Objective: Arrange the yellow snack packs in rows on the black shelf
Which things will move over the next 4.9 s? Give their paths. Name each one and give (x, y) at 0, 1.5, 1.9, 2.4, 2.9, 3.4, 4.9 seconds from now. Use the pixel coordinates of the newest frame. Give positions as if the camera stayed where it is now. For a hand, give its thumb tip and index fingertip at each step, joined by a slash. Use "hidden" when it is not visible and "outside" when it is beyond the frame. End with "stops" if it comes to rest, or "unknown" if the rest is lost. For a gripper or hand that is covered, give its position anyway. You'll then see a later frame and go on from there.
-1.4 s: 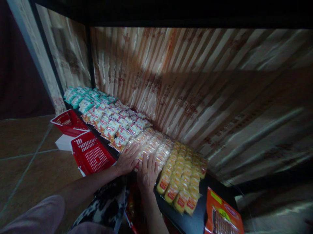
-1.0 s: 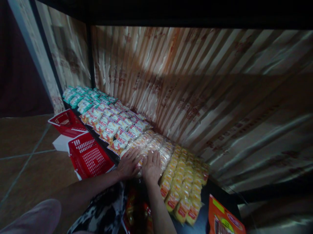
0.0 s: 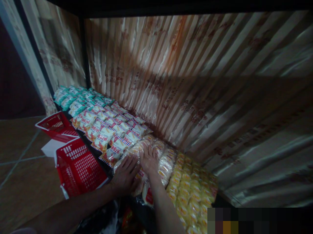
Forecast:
left hand: (139, 178)/(142, 165) (139, 181)/(143, 170) (152, 210)/(162, 196) (152, 208)/(160, 195) (152, 206)/(159, 195) (152, 207)/(158, 195) (153, 209)/(159, 193)
right hand: (142, 152)/(145, 144) (155, 156)/(158, 149) (157, 157)/(161, 152) (155, 158)/(160, 153) (152, 152)/(155, 146) (146, 151)/(148, 145) (143, 144)/(145, 139)

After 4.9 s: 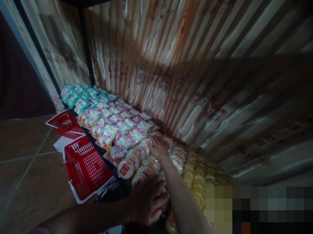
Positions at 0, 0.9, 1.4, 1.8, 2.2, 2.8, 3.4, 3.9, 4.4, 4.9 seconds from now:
left hand: (161, 214)/(167, 197) (160, 213)/(168, 197) (161, 212)/(168, 197) (159, 211)/(168, 199) (161, 211)/(169, 198) (162, 214)/(165, 202) (161, 214)/(169, 199) (161, 214)/(171, 201) (166, 212)/(180, 201) (197, 178)/(194, 167)
right hand: (149, 142)/(151, 137) (149, 141)/(151, 137) (153, 141)/(156, 137) (154, 143)/(156, 138) (151, 144)/(152, 138) (139, 150)/(143, 143) (160, 153)/(164, 147) (183, 160)/(183, 152) (229, 196)/(224, 184) (226, 197)/(220, 184)

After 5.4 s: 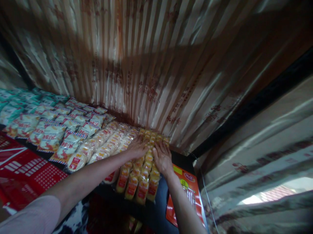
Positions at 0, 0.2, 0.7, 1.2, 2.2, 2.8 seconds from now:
left hand: (148, 146)/(148, 140) (149, 147)/(148, 140) (153, 148)/(153, 140) (144, 150)/(144, 141) (129, 214)/(136, 194) (124, 222)/(132, 201)
right hand: (154, 149)/(155, 143) (155, 149)/(157, 142) (154, 148)/(154, 143) (164, 159)/(163, 149) (146, 197)/(164, 184) (138, 203)/(157, 187)

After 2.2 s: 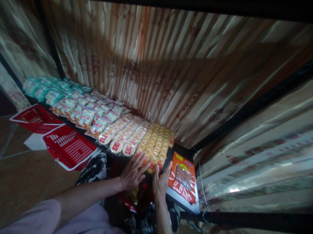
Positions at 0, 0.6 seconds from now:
right hand: (157, 167)/(170, 162) (152, 170)/(165, 163)

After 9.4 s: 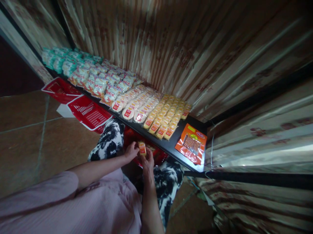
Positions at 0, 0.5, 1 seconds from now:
left hand: (137, 149)/(140, 145) (141, 150)/(142, 148) (149, 151)/(148, 148)
right hand: (142, 154)/(145, 148) (144, 154)/(145, 149) (148, 155)/(148, 152)

